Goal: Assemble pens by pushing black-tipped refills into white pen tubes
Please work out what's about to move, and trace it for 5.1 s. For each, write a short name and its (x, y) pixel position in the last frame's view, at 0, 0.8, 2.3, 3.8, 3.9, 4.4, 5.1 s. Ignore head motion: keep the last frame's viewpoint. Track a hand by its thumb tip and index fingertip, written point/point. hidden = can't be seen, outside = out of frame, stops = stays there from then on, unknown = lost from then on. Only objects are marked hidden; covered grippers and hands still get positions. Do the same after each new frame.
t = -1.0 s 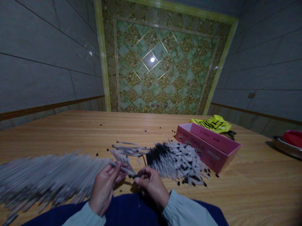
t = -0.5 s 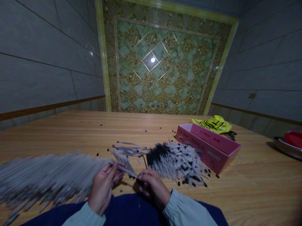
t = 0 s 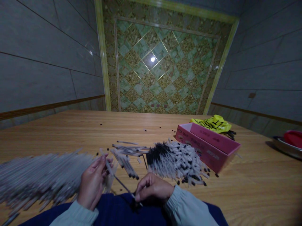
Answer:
left hand: (108, 157)/(109, 155) (101, 163)/(102, 160) (104, 156)/(124, 155) (126, 166)/(129, 162) (124, 166)/(126, 162) (127, 170)/(128, 160) (126, 168)/(123, 165)
right hand: (136, 201)/(136, 199) (162, 161)/(161, 165) (189, 133)/(179, 135) (136, 177)/(132, 184) (144, 166)/(132, 180) (143, 172)/(132, 185) (139, 175)/(137, 188)

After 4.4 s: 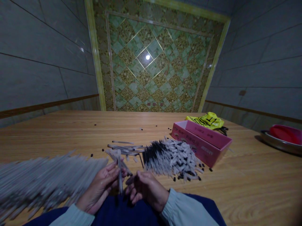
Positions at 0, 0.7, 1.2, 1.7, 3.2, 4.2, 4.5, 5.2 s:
second bunch of white pen tubes: (120, 175) (117, 170) (118, 170) (118, 170) (118, 170) (116, 170) (110, 166) (119, 171)
left hand: (123, 170)/(124, 160) (121, 168)/(119, 166) (122, 168)/(119, 167) (122, 168)/(119, 167) (122, 169)/(119, 168) (120, 167)/(118, 167) (118, 165)/(117, 166) (121, 166)/(124, 162)
right hand: (139, 170)/(128, 185) (135, 174)/(133, 187) (134, 176)/(133, 186) (132, 180)/(134, 180) (134, 179)/(134, 182) (135, 181)/(134, 180) (144, 166)/(143, 166) (159, 146)/(159, 147)

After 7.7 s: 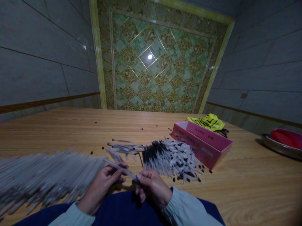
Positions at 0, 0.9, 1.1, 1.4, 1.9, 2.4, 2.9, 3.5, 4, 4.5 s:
right hand: (138, 174)/(135, 184) (133, 182)/(134, 189) (134, 177)/(130, 190) (135, 185)/(129, 194) (129, 185)/(132, 194) (134, 178)/(127, 196) (129, 187)/(130, 190) (130, 183)/(131, 193) (136, 181)/(127, 195) (131, 189)/(134, 194)

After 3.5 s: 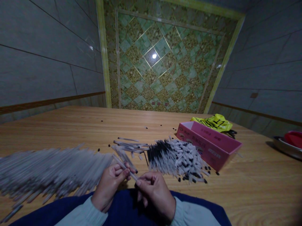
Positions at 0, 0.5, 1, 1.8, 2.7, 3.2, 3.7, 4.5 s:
second bunch of white pen tubes: (126, 168) (128, 172) (128, 170) (127, 169) (127, 168) (113, 177) (95, 153) hidden
left hand: (133, 169)/(131, 169) (131, 168)/(130, 169) (135, 169)/(133, 170) (134, 167)/(132, 168) (133, 167)/(132, 168) (104, 159)/(104, 173) (100, 151)/(102, 147) (104, 160)/(108, 153)
right hand: (136, 180)/(137, 191) (142, 178)/(133, 192) (137, 186)/(140, 192) (137, 184)/(140, 192) (138, 186)/(142, 193) (125, 204)/(135, 211) (135, 185)/(139, 194) (146, 169)/(140, 176)

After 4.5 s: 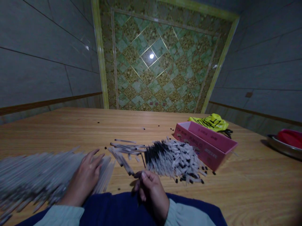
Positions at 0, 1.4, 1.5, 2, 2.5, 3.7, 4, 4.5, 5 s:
left hand: (100, 163)/(105, 155) (101, 178)/(106, 168) (100, 179)/(106, 167) (76, 165)/(111, 152) (86, 167)/(107, 156) (123, 176)/(116, 188) (128, 179)/(124, 188) (119, 174)/(119, 180) (124, 177)/(125, 181)
right hand: (143, 171)/(137, 178) (164, 160)/(144, 162) (164, 159)/(143, 161) (157, 159)/(136, 165) (152, 161)/(131, 173) (160, 154)/(159, 157) (177, 144)/(177, 142) (145, 161)/(143, 159) (132, 170)/(134, 168)

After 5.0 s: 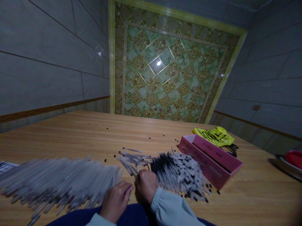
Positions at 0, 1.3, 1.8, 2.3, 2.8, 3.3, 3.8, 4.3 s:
bunch of black-tipped white pens: (131, 168) (125, 180) (125, 180) (129, 183) (128, 183) (122, 180) (126, 182) (128, 183)
left hand: (133, 188)/(133, 193) (125, 179)/(125, 177) (126, 178)/(125, 177) (129, 180)/(129, 181) (129, 180)/(128, 184) (123, 177)/(122, 179) (127, 178)/(127, 181) (130, 181)/(129, 183)
right hand: (139, 181)/(140, 179) (157, 175)/(138, 192) (158, 177)/(137, 192) (144, 188)/(136, 204) (140, 195)/(138, 206) (147, 185)/(148, 189) (144, 191)/(145, 197) (140, 195)/(140, 202)

